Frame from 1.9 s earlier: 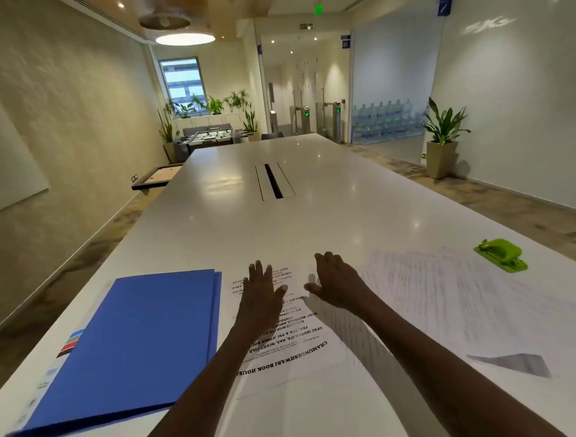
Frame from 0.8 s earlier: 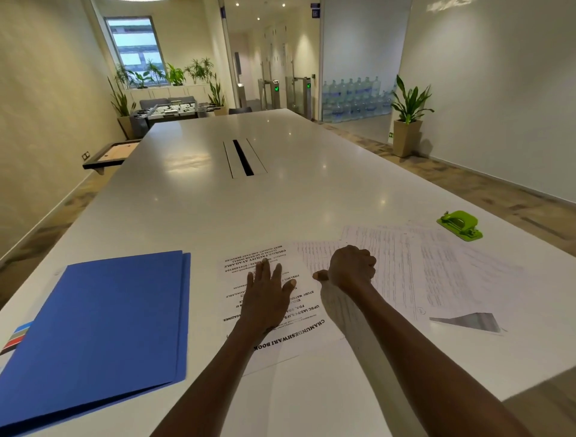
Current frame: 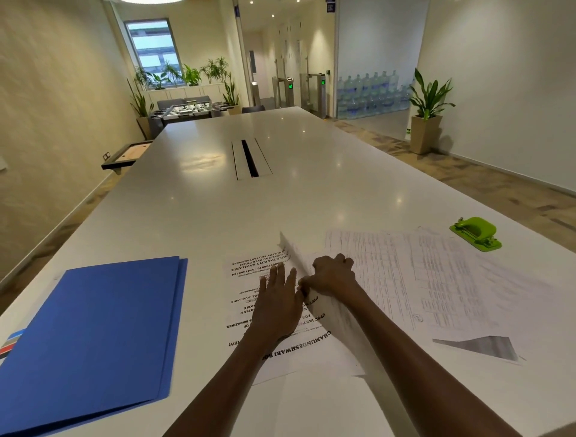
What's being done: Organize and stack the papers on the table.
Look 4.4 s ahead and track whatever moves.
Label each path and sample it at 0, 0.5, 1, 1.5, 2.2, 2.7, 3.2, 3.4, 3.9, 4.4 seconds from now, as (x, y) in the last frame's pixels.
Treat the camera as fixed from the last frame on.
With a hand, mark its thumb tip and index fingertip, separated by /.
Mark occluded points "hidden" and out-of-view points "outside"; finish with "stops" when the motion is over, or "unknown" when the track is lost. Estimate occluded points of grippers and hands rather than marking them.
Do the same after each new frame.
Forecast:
stack of printed papers with bold-text flyer: (281, 311) (284, 312) (296, 310) (300, 299) (294, 244) (282, 191) (295, 216) (284, 198) (263, 222) (255, 225)
white sheet with printed table: (326, 305) (334, 294) (347, 282) (339, 261) (356, 214) (357, 161) (358, 172) (358, 157) hidden hidden
left hand: (299, 287)/(292, 266) (296, 284)/(290, 265) (304, 277)/(292, 259) (272, 263)/(259, 249) (269, 246)/(260, 241) (265, 203)/(257, 193) (273, 208)/(267, 192) (262, 196)/(241, 185) (247, 223)/(214, 214) (251, 239)/(231, 231)
right hand: (299, 281)/(316, 273) (307, 277)/(348, 240) (334, 295)/(373, 252) (334, 289)/(355, 250) (351, 246)/(360, 220) (344, 200)/(348, 170) (349, 203)/(342, 180) (333, 197)/(339, 168) (287, 224)/(298, 198) (289, 245)/(291, 225)

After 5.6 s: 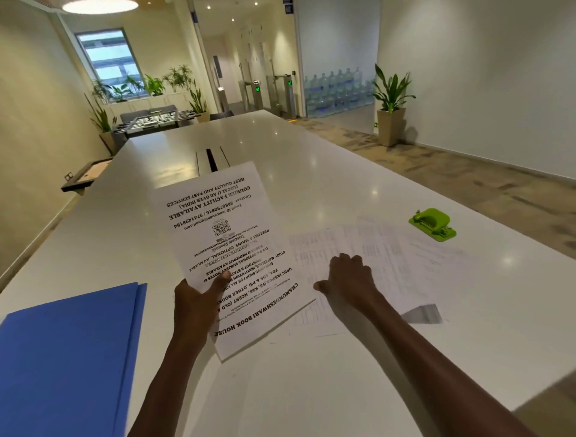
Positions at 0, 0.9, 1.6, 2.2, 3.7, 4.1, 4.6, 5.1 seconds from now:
stack of printed papers with bold-text flyer: (236, 259) (241, 276) (238, 275) (230, 273) (224, 218) (226, 234) (230, 242) (235, 241)
white sheet with printed table: (326, 279) (318, 276) (315, 278) (304, 270) (210, 218) (209, 235) (217, 241) (229, 241)
bunch of printed sheets with dark corner: (403, 268) (403, 268) (403, 268) (403, 268) (403, 268) (403, 268) (403, 268) (356, 265)
left hand: (228, 274)/(213, 264) (234, 290)/(223, 276) (227, 289)/(213, 273) (215, 286)/(206, 272) (206, 250)/(200, 239) (219, 267)/(205, 254) (215, 264)/(205, 256) (220, 266)/(208, 257)
right hand: (312, 284)/(334, 270) (308, 280)/(327, 266) (310, 279)/(333, 258) (313, 277)/(327, 263) (267, 222)/(273, 210) (263, 245)/(267, 229) (326, 248)/(348, 229) (370, 269)/(413, 264)

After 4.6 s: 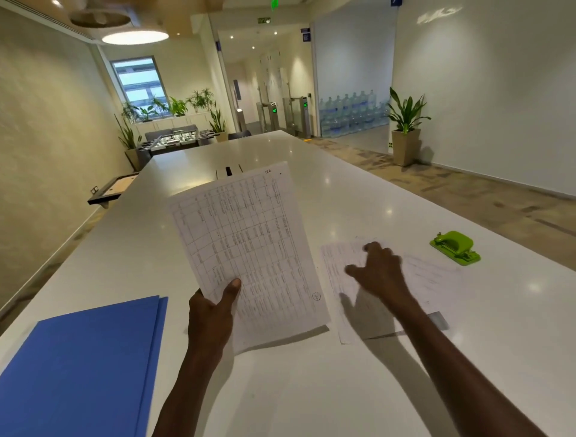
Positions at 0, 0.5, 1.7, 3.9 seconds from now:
stack of printed papers with bold-text flyer: (252, 259) (257, 258) (229, 263) (265, 247)
white sheet with printed table: (252, 259) (257, 258) (229, 263) hidden
bunch of printed sheets with dark corner: (387, 290) (384, 288) (348, 288) (280, 241)
left hand: (237, 281)/(227, 272) (242, 283)/(230, 273) (220, 291)/(205, 280) (208, 231)/(266, 236)
right hand: (346, 268)/(368, 250) (391, 291)/(435, 288) (356, 287)/(388, 262) (314, 226)/(318, 218)

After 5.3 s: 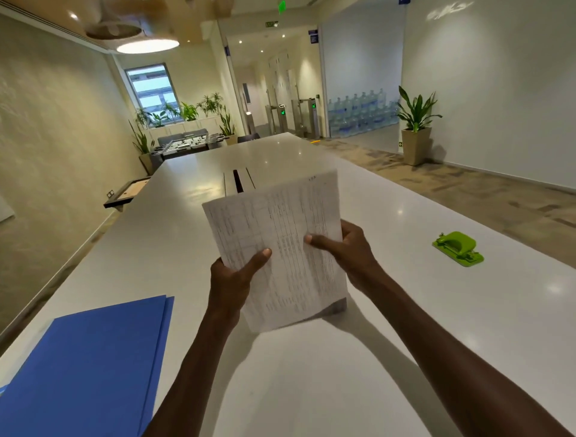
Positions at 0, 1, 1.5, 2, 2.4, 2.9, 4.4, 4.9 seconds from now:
stack of printed papers with bold-text flyer: (281, 250) (271, 242) (275, 241) (278, 233) (294, 250) (294, 218) (347, 199) (335, 228)
left hand: (269, 253)/(257, 242) (268, 262)/(250, 251) (272, 280)/(254, 268) (244, 256)/(237, 243) (244, 256)/(227, 227) (253, 245)/(235, 230) (298, 186)/(270, 148) (329, 249)/(312, 238)
right hand: (309, 238)/(311, 225) (296, 247)/(305, 236) (299, 269)/(309, 255) (309, 206)/(351, 138) (330, 219)/(327, 208) (349, 209)/(357, 197) (373, 200)/(371, 192) (361, 237)/(361, 226)

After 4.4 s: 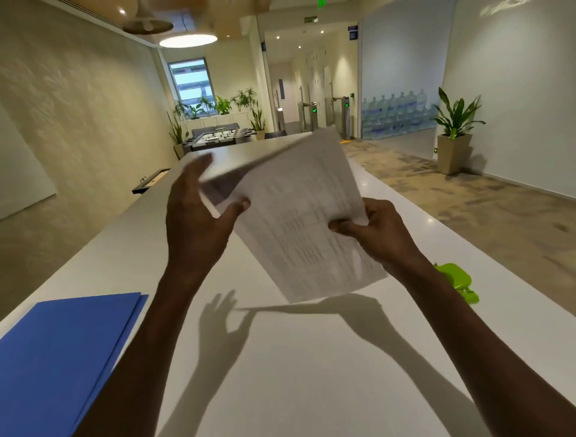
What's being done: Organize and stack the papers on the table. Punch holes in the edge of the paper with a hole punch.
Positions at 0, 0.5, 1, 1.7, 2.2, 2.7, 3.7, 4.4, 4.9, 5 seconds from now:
stack of printed papers with bold-text flyer: (301, 221) (296, 249) (298, 251) (307, 248) (322, 230) (323, 194) (329, 263) (368, 300) (395, 309) (399, 308)
left hand: (247, 202)/(216, 160) (287, 271)/(271, 257) (296, 293)/(279, 277) (271, 228)/(274, 227) (264, 209)/(209, 157) (312, 234)/(295, 222) (288, 265)/(298, 261) (321, 302)/(325, 297) (348, 304)/(349, 302) (350, 303)/(352, 301)
right hand: (333, 225)/(331, 215) (323, 262)/(327, 249) (326, 288)/(332, 275) (328, 226)/(324, 189) (353, 218)/(355, 216) (360, 214)/(364, 207) (363, 293)/(366, 275) (414, 295)/(431, 301) (451, 268)/(456, 265) (451, 269)/(455, 264)

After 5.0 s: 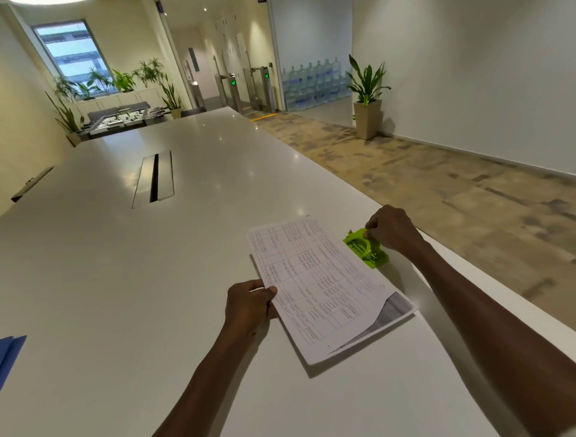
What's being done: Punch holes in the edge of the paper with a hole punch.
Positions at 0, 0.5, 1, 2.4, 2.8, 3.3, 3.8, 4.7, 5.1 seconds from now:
stack of printed papers with bold-text flyer: (320, 284) (328, 285) (332, 282) (333, 283) (335, 283) (335, 282) (333, 276) (311, 283) (284, 277)
left hand: (273, 291)/(275, 288) (283, 284)/(288, 284) (288, 279)/(294, 275) (290, 279)/(295, 276) (289, 280)/(291, 276) (289, 279)/(292, 276) (287, 281)/(290, 277) (264, 293)/(267, 287) (233, 283)/(234, 277)
right hand: (364, 235)/(368, 229) (364, 235)/(368, 229) (364, 236)/(368, 230) (367, 244)/(382, 241) (371, 249)/(387, 235) (368, 240)/(368, 234) (373, 236)/(371, 237) (369, 236)/(370, 238) (342, 221)/(350, 225)

